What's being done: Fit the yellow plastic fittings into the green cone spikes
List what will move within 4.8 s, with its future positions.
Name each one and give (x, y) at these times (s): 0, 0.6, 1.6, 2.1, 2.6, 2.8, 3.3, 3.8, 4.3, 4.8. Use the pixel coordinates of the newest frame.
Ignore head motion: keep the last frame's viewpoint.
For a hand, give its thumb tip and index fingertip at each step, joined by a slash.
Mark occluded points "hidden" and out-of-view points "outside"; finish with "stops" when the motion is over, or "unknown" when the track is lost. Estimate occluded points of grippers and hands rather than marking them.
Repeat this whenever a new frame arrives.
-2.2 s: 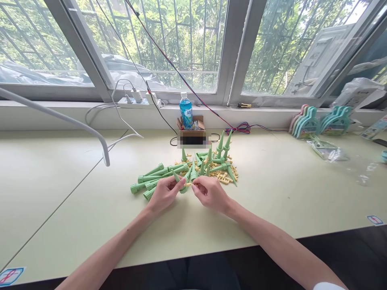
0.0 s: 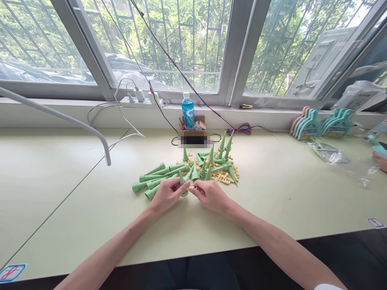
left hand: (190, 183)/(179, 194) (190, 183)/(179, 194) (189, 183)/(178, 194) (190, 183)/(178, 194) (189, 184)/(179, 194) (189, 183)/(176, 193) (189, 183)/(177, 194) (191, 184)/(187, 192) (191, 183)/(188, 191) (192, 183)/(184, 193)
right hand: (191, 189)/(195, 196) (191, 190)/(194, 195) (190, 193)/(190, 189) (191, 190)/(194, 195) (191, 189)/(195, 197) (190, 193)/(190, 188) (191, 192)/(191, 192) (192, 190)/(196, 195) (192, 192)/(191, 190) (192, 192)/(194, 195)

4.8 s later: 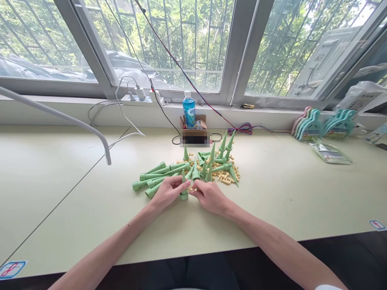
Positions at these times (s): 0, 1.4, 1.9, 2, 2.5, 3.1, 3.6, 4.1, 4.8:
left hand: (192, 182)/(184, 192) (192, 190)/(193, 191) (193, 190)/(194, 192) (193, 190)/(193, 192) (192, 190)/(192, 191) (194, 191)/(189, 196) (194, 190)/(187, 198) (193, 190)/(179, 199) (191, 182)/(193, 183)
right hand: (192, 191)/(194, 194) (192, 192)/(196, 193) (194, 192)/(197, 194) (194, 193)/(197, 194) (193, 193)/(197, 195) (193, 194)/(198, 197) (194, 194)/(198, 198) (193, 193)/(199, 198) (191, 190)/(203, 198)

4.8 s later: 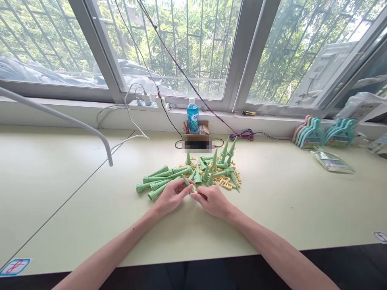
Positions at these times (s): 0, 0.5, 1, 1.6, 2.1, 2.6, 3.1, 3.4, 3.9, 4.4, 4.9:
green cone spike: (188, 184) (183, 185) (184, 188) (184, 190) (178, 171) (174, 156) (178, 159) stops
yellow plastic fitting: (194, 189) (189, 185) (188, 189) (190, 191) (184, 172) (179, 157) (182, 161) (183, 161) (183, 161) (183, 161) hidden
green cone spike: (179, 169) (179, 169) (179, 169) (179, 169) (179, 169) (179, 169) (179, 169) (179, 169) (179, 169) (180, 169) (188, 161)
left hand: (193, 186)/(194, 187) (186, 175)/(184, 186) (186, 176)/(188, 186) (187, 180)/(172, 191) (185, 166)/(171, 178) (179, 151)/(175, 156) (183, 154)/(178, 161) (186, 156)/(177, 164) (176, 165)/(174, 166) (178, 170)/(176, 171) (182, 165)/(182, 162)
right hand: (193, 193)/(204, 202) (190, 201)/(202, 208) (190, 200)/(202, 208) (189, 200)/(205, 206) (185, 206)/(201, 210) (186, 204)/(201, 209) (185, 205)/(201, 209) (186, 204)/(201, 209) (186, 204)/(200, 210) (186, 205)/(201, 209) (187, 201)/(198, 209)

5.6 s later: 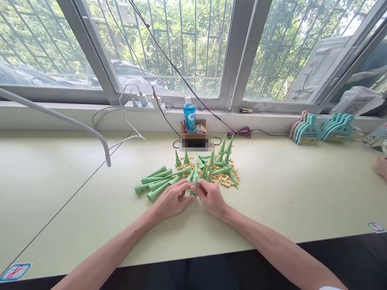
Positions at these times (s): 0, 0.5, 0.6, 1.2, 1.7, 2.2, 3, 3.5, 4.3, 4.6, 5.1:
left hand: (193, 196)/(193, 193) (190, 194)/(195, 185) (190, 193)/(195, 184) (189, 194)/(195, 185) (191, 195)/(196, 186) (190, 196)/(196, 189) (192, 200)/(195, 199) (192, 200)/(196, 197) stops
right hand: (194, 187)/(198, 194) (191, 190)/(198, 197) (191, 190)/(197, 197) (192, 190)/(194, 195) (191, 191)/(197, 196) (197, 185)/(199, 195) (191, 162)/(185, 166) (190, 164)/(185, 166) stops

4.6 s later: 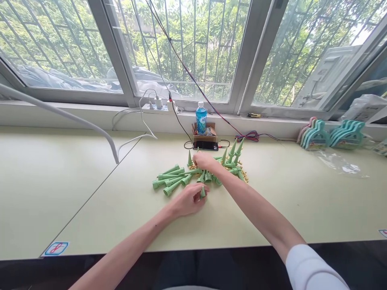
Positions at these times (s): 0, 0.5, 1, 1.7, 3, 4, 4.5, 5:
yellow plastic fitting: hidden hidden hidden hidden (191, 168) (209, 184) (208, 186) (207, 189)
right hand: (201, 165)/(197, 166) (199, 165)/(196, 167) (198, 172)/(196, 170) (202, 175)/(199, 172) (195, 169)/(196, 174) (210, 186)/(211, 186) (209, 188)/(213, 191) (209, 189)/(210, 193)

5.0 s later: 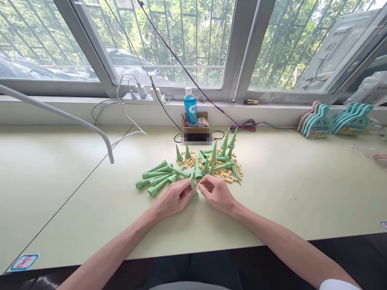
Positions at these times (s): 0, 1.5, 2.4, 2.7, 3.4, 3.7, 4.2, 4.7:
right hand: (200, 186)/(201, 190) (198, 184)/(200, 190) (198, 183)/(207, 193) (198, 183)/(210, 196) (197, 183)/(209, 195) (198, 183)/(211, 196) (198, 183)/(211, 197) (197, 183)/(200, 189)

